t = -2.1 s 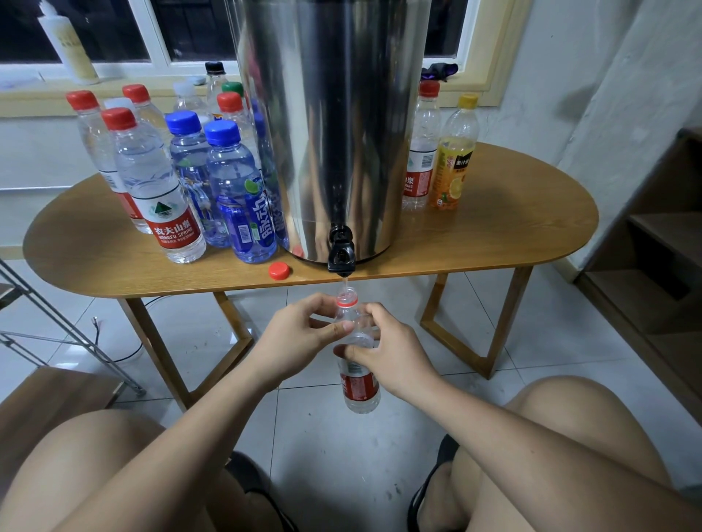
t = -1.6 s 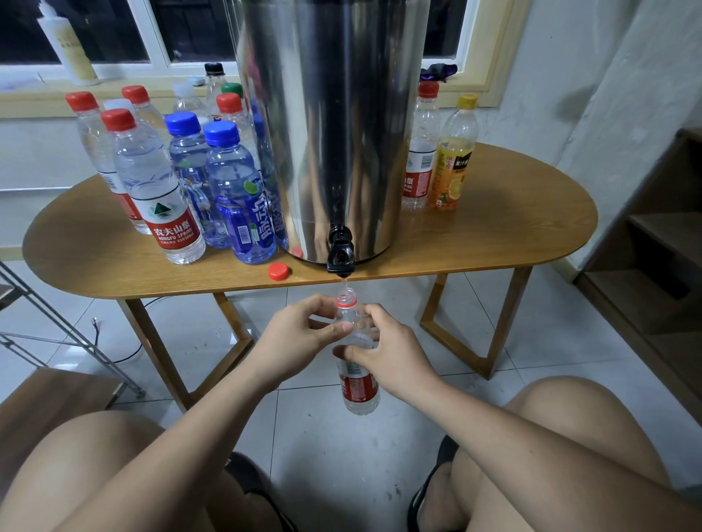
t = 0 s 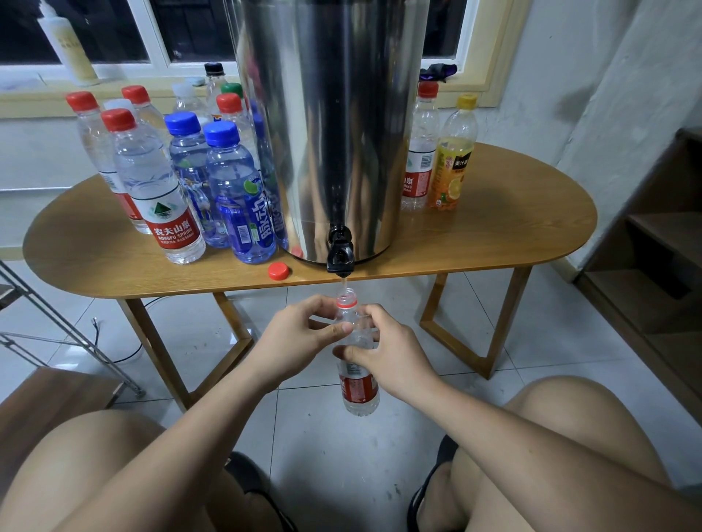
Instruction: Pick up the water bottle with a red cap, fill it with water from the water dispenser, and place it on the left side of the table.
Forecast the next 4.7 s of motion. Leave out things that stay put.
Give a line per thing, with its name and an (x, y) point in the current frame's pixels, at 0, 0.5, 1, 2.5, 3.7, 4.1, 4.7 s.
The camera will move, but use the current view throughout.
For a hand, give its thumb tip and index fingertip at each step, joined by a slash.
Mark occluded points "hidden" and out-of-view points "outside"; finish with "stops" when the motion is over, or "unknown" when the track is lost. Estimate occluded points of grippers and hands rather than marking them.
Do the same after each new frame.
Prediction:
black dispenser tap lever: (340, 258) (340, 258) (340, 258) (340, 258) (340, 258) (341, 254) (340, 241)
left hand: (351, 322)/(347, 309) (351, 321)/(346, 309) (350, 322)/(346, 310) (350, 322)/(345, 311) (312, 259)/(312, 243) (341, 257)/(341, 225) (349, 271)/(352, 243)

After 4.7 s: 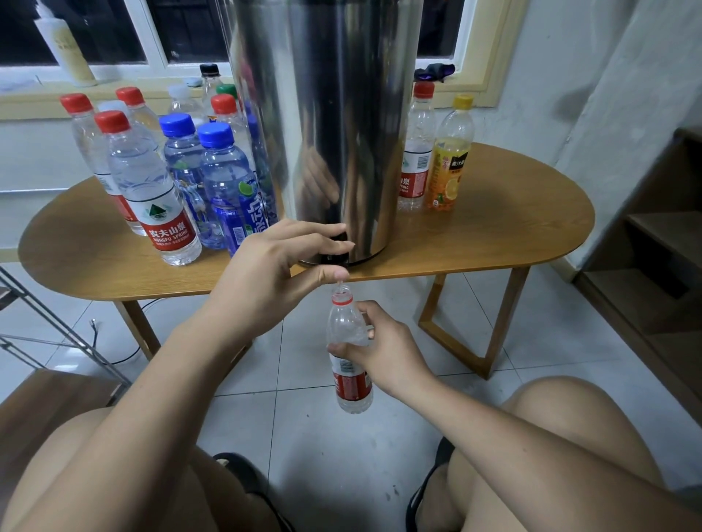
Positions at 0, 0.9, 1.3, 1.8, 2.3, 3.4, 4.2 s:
clear water bottle with red label: (349, 359) (350, 356) (349, 356) (344, 364) (340, 370) (338, 374) (339, 376)
red bottle cap: (276, 272) (276, 272) (276, 272) (280, 275) (325, 304) (325, 311) (327, 312)
black dispenser tap lever: (336, 243) (334, 223) stops
left hand: (344, 273)/(347, 245) (326, 218)/(339, 209) (285, 261)/(283, 252) (285, 284)/(287, 270) (330, 316)/(327, 298) (329, 312)/(338, 290) (336, 317)/(350, 287)
right hand: (332, 341)/(350, 305) (331, 340)/(349, 302) (330, 342)/(346, 308) (328, 354)/(343, 316) (321, 364)/(336, 321) stops

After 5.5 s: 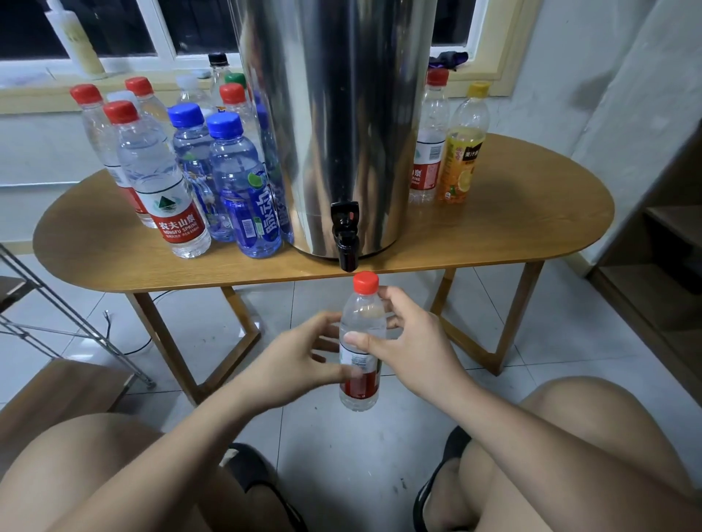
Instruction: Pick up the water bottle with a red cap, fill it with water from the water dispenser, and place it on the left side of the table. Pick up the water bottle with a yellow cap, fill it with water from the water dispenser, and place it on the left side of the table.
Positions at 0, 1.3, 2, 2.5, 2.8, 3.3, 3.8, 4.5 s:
clear water bottle with red label: (362, 349) (195, 206) (191, 189) stops
red bottle cap: (366, 282) (161, 122) (159, 109) stops
orange-label juice bottle: (464, 148) (464, 148) (464, 148) (464, 148) (464, 148) (464, 150) (464, 158) (392, 278)
yellow bottle cap: (479, 89) (479, 89) (479, 89) (479, 89) (479, 89) (477, 90) (478, 95) (406, 199)
left hand: (361, 370)/(355, 316) (225, 244)/(177, 193) (218, 228)/(169, 205) (276, 269)/(253, 256) (314, 295)/(301, 286) (328, 309)/(318, 295) (325, 310)/(316, 295) (324, 302)/(317, 291)
right hand: (348, 334)/(365, 289) (348, 337)/(352, 316) (353, 336)/(354, 316) (395, 281)/(397, 266) (434, 226)/(440, 214) (449, 167)/(488, 145) (448, 180)/(475, 159) (383, 317)/(394, 272)

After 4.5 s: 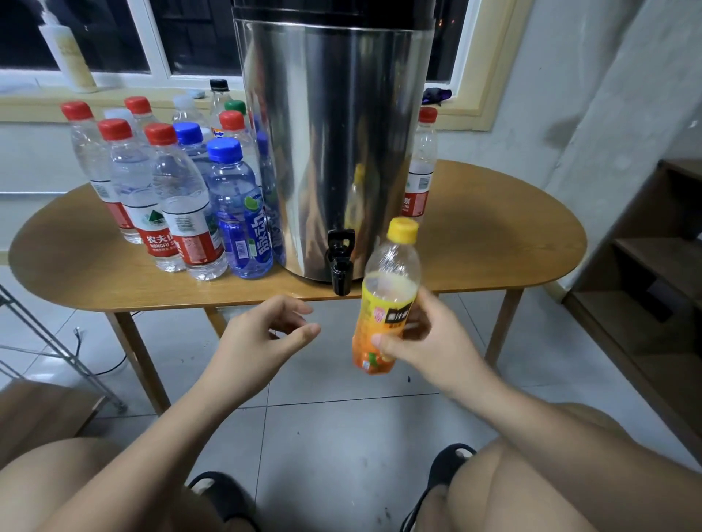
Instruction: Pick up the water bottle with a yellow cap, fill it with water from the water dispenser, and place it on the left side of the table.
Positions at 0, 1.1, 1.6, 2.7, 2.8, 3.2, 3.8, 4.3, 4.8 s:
orange-label juice bottle: (386, 304) (345, 404) (360, 406) (361, 410) (361, 405) (361, 404) (358, 395) (350, 379) (346, 361)
yellow bottle cap: (403, 230) (339, 336) (331, 341) (331, 342) (330, 343) (331, 341) (327, 345) (294, 286) (273, 282)
left hand: (316, 326)/(310, 314) (337, 341)/(349, 322) (344, 348)/(333, 336) (349, 351)/(329, 342) (342, 353)/(343, 334) (343, 352)/(334, 341) (332, 356)/(338, 334) (308, 294)/(295, 283) (287, 289)/(276, 267)
right hand: (375, 342)/(385, 297) (332, 391)/(340, 343) (332, 398)/(343, 347) (333, 400)/(343, 352) (333, 395)/(344, 346) (333, 397)/(345, 346) (330, 397)/(341, 345) (329, 376)/(348, 334) (329, 351)/(351, 314)

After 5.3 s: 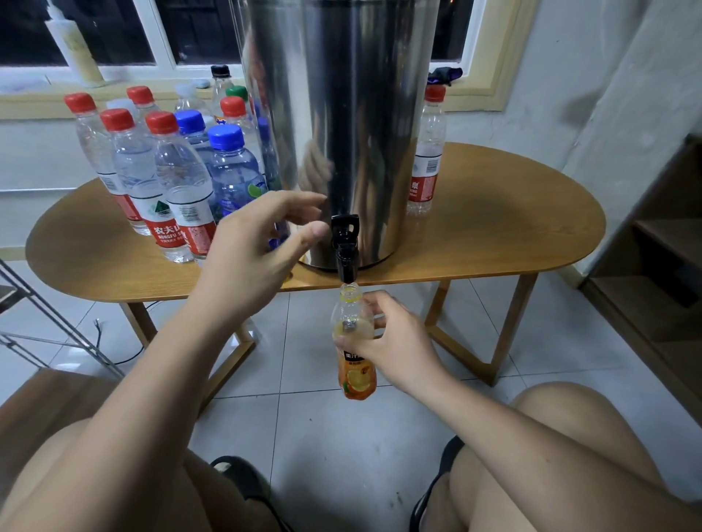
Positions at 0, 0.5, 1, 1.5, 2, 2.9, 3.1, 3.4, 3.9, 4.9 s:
black dispenser tap lever: (344, 227) (345, 234) (346, 262) stops
left hand: (320, 225)/(320, 198) (338, 236)/(348, 220) (335, 268)/(351, 250) (330, 289)/(315, 233) (353, 321)/(348, 296) (354, 320)/(348, 303) stops

